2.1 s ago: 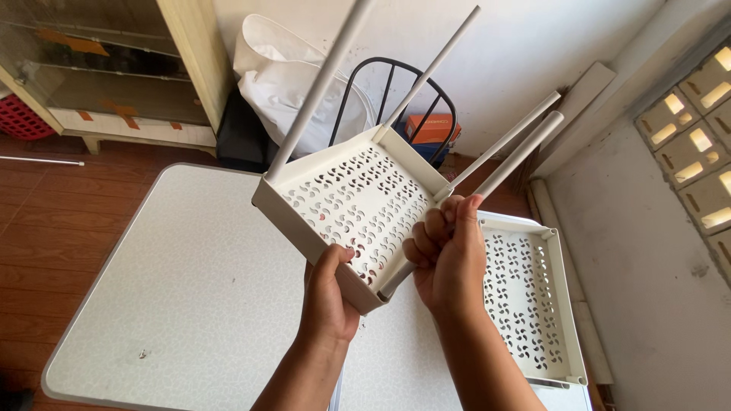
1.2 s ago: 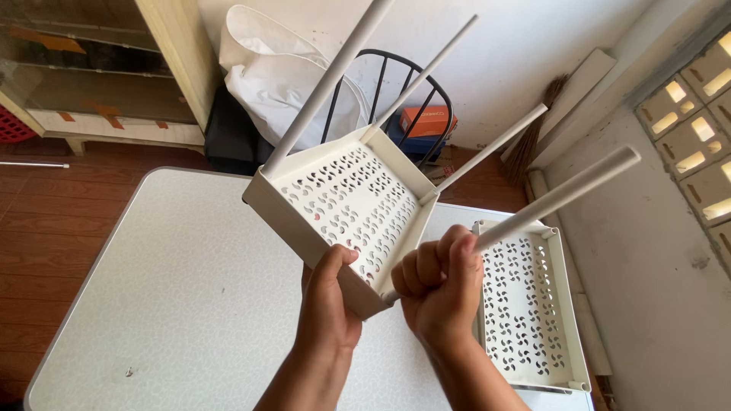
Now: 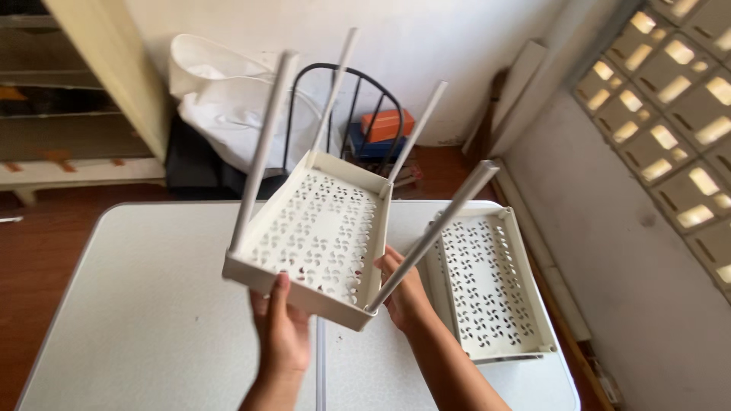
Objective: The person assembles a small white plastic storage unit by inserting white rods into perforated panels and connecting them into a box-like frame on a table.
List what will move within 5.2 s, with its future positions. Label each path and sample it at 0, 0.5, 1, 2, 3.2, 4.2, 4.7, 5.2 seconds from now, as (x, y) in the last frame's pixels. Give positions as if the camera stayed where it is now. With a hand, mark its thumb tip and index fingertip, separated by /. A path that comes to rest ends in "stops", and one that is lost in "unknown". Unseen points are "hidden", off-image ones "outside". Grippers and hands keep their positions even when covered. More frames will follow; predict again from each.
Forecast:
white perforated tray with attached rods: (314, 237) (298, 274) (287, 270) (214, 273) (192, 247) (232, 284) (233, 295) (229, 279)
white perforated tray: (489, 283) (489, 283) (501, 244) (417, 206) (409, 205) (400, 242) (391, 275) (392, 265)
white rod: (432, 237) (382, 265) (383, 268) (359, 342) (340, 330) (340, 326) (320, 348) (319, 338)
white rod: (335, 91) (328, 153) (314, 153) (306, 141) (277, 112) (316, 249) (308, 280) (307, 268)
left hand: (295, 280)/(278, 254) (269, 296)/(261, 274) (274, 293)/(258, 268) (220, 307)/(192, 287) (216, 306)/(164, 281) (240, 261)/(205, 238) (243, 261)/(201, 234) (374, 342)/(354, 334)
right hand: (375, 261)/(370, 245) (482, 370)/(475, 347) (502, 285)/(502, 282) (480, 195)/(472, 188) (461, 215)/(452, 209) (421, 229)/(421, 200) (412, 266)/(416, 244) (433, 306)/(428, 314)

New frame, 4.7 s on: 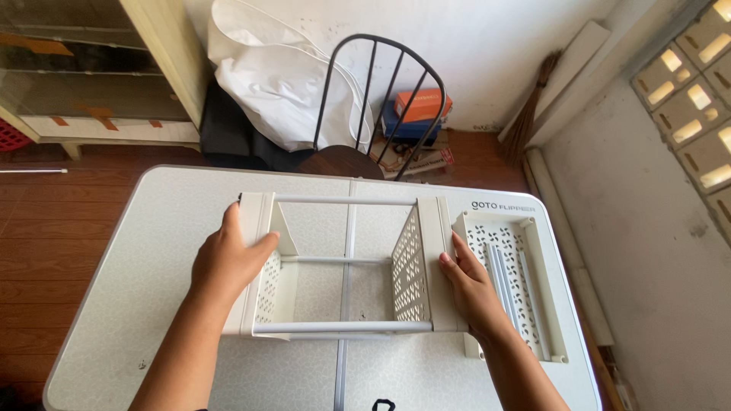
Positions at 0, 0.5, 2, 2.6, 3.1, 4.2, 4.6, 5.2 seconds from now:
white perforated tray with attached rods: (263, 268) (261, 252) (256, 300) (287, 249) (287, 249) (261, 266) stops
white perforated tray: (425, 265) (425, 257) (419, 297) (412, 271) (408, 258) (430, 288) (429, 281) (426, 277)
white rod: (343, 328) (343, 319) (343, 208) (354, 178) (354, 178) (361, 199) (356, 197) (352, 194)
white rod: (337, 260) (338, 248) (334, 357) (341, 341) hidden (347, 381) (352, 372) (350, 368)
left hand: (276, 236)/(235, 205) (400, 330)/(380, 319) (366, 219)/(372, 202) (367, 212)/(378, 197) (377, 346)/(375, 332) (413, 296)/(411, 289) (410, 276)/(411, 265) (416, 270)/(403, 262)
right hand: (445, 257)/(449, 234) (461, 300)/(454, 307) (437, 305)/(437, 321) (425, 258)/(415, 264) (428, 255)/(415, 273) (455, 284)/(442, 276) (453, 278)/(443, 278) (441, 276)/(433, 267)

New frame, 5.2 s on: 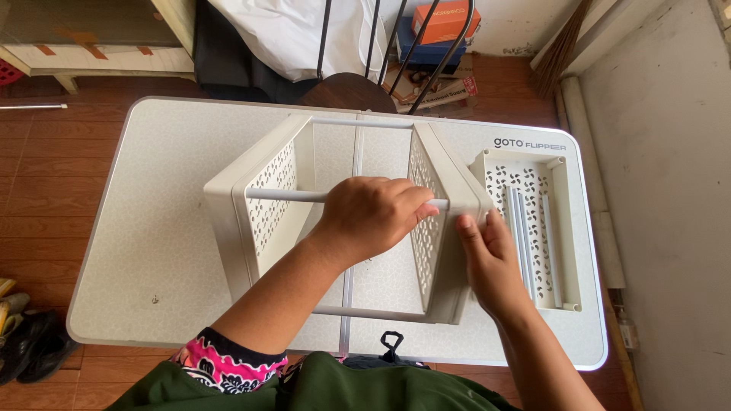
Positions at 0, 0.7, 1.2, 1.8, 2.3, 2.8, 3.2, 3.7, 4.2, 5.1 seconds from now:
white perforated tray with attached rods: (263, 211) (264, 202) (264, 173) (272, 153) (283, 149) (287, 142) (297, 148) (299, 144) (292, 146) (290, 144)
white perforated tray: (445, 219) (445, 212) (446, 175) (452, 164) (459, 172) (463, 169) (469, 172) (466, 185) (452, 192) (452, 201)
white rod: (362, 123) (366, 120) (353, 127) (355, 153) (359, 160) (360, 157) (359, 161) (364, 163) (382, 161) (382, 161)
white rod: (360, 313) (322, 291) (362, 260) (378, 225) (374, 233) (380, 219) (388, 220) (373, 223) (337, 244) (427, 115)
left hand: (435, 212)/(420, 203) (422, 323)/(409, 294) (424, 277)/(433, 259) (447, 241)/(445, 225) (429, 264)/(415, 251) (434, 251)/(435, 237) (442, 246)/(426, 239) (434, 264)/(406, 247) (357, 267)/(364, 262) (453, 123)/(459, 116)
right hand: (463, 219)/(454, 208) (464, 179)/(452, 172) (457, 233)/(460, 242) (475, 214)/(465, 203) (482, 215)/(473, 198) (494, 207)/(486, 194) (498, 210)/(490, 194) (515, 140)/(513, 142) (489, 130)/(499, 115) (480, 128)/(488, 119)

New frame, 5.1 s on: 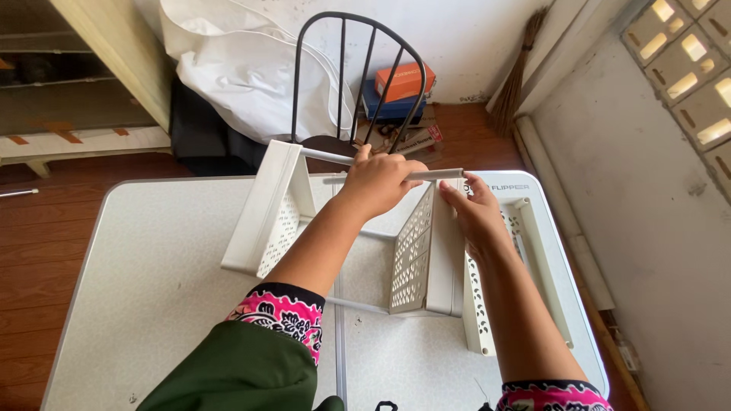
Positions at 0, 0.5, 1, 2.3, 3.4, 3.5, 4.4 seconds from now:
white perforated tray with attached rods: (271, 215) (260, 225) (238, 230) (256, 227) stops
white perforated tray: (429, 251) (440, 252) (453, 259) (472, 255) stops
white rod: (368, 233) (365, 231) (338, 227) (344, 227) stops
white rod: (394, 177) (369, 185) (352, 171) (363, 279) (341, 283) (344, 283) (347, 288)
left hand: (419, 181)/(423, 175) (402, 164)/(396, 169) (376, 166)/(374, 162) (221, 257)/(214, 230) (209, 251)/(207, 225) stops
right hand: (444, 183)/(450, 173) (474, 189)/(480, 175) (468, 191)/(471, 177) (389, 264)/(390, 258) (355, 273)/(333, 280) (353, 271)/(331, 276) (350, 274)/(328, 282)

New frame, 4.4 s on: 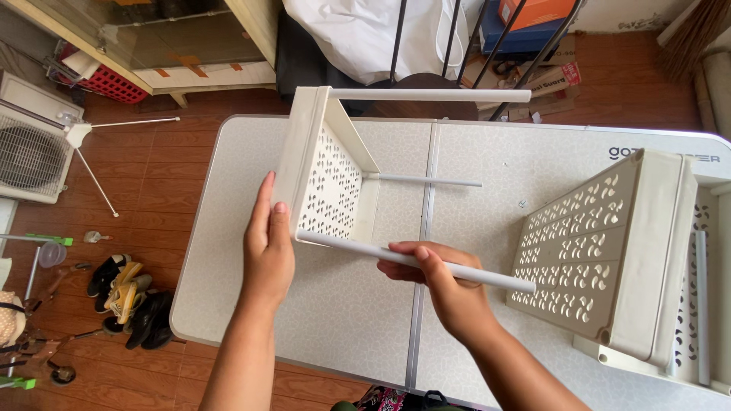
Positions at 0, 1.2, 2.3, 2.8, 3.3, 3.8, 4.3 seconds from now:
white perforated tray with attached rods: (329, 174) (328, 184) (327, 178) (330, 179) (323, 173) (325, 175) (306, 166)
white perforated tray: (600, 251) (600, 251) (600, 251) (600, 251) (600, 251) (600, 251) (542, 239)
white rod: (416, 261) (409, 267) (389, 255) (389, 257) (401, 248) (400, 247) (410, 254)
left hand: (282, 206)/(277, 175) (299, 193)/(299, 164) (301, 195)/(303, 168) (298, 194)/(299, 168) (294, 193)/(296, 167) (296, 193)/(296, 168) (404, 251)/(395, 217)
right hand: (421, 247)/(396, 250) (383, 269)/(390, 254) (391, 262)/(394, 262) (382, 254)/(384, 270) (414, 265)/(422, 254) (404, 254)/(412, 266) (562, 306)/(580, 286)

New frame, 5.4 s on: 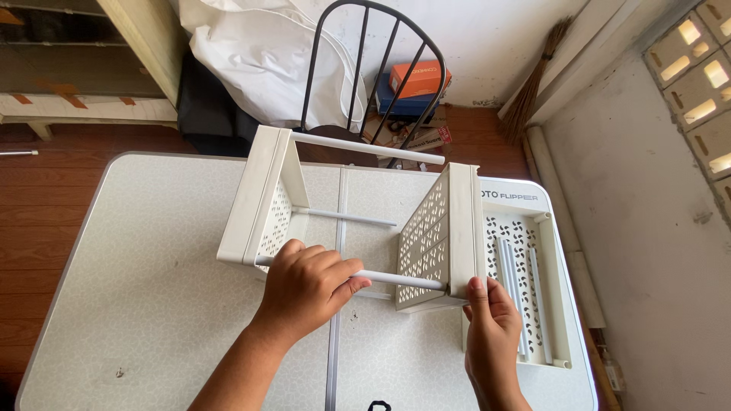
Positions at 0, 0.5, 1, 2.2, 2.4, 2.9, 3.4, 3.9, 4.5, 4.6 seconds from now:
white perforated tray with attached rods: (266, 200) (267, 205) (266, 207) (269, 215) (268, 216) (263, 236) (271, 222) (270, 258) (271, 281) (272, 278)
white perforated tray: (441, 237) (438, 236) (438, 239) (444, 234) (440, 233) (442, 248) (427, 213) (414, 259) (415, 276) (416, 273)
white rod: (348, 218) (348, 220) (372, 226) (344, 219) (344, 219) (342, 203) (334, 157) (337, 204) stops
white rod: (352, 274) (352, 276) (352, 278) (357, 282) (357, 282) (354, 315) (360, 320) (344, 352) (346, 374) (347, 373)
left hand: (370, 284)/(357, 275) (376, 286)/(362, 278) (428, 173)/(431, 161) (288, 131)/(275, 116) (227, 143)/(250, 170) (238, 149)/(284, 172) (286, 292)/(264, 226) (276, 317)/(255, 254) (256, 191)/(266, 200) (261, 179)/(255, 180)
right hand: (477, 281)/(462, 281) (467, 279)/(456, 278) (477, 197)/(462, 196) (488, 218)/(469, 220) (489, 198)/(470, 201) (451, 162)/(438, 167) (440, 255)/(441, 222) (424, 295)/(424, 265) (433, 199)/(424, 197) (430, 184)/(422, 185)

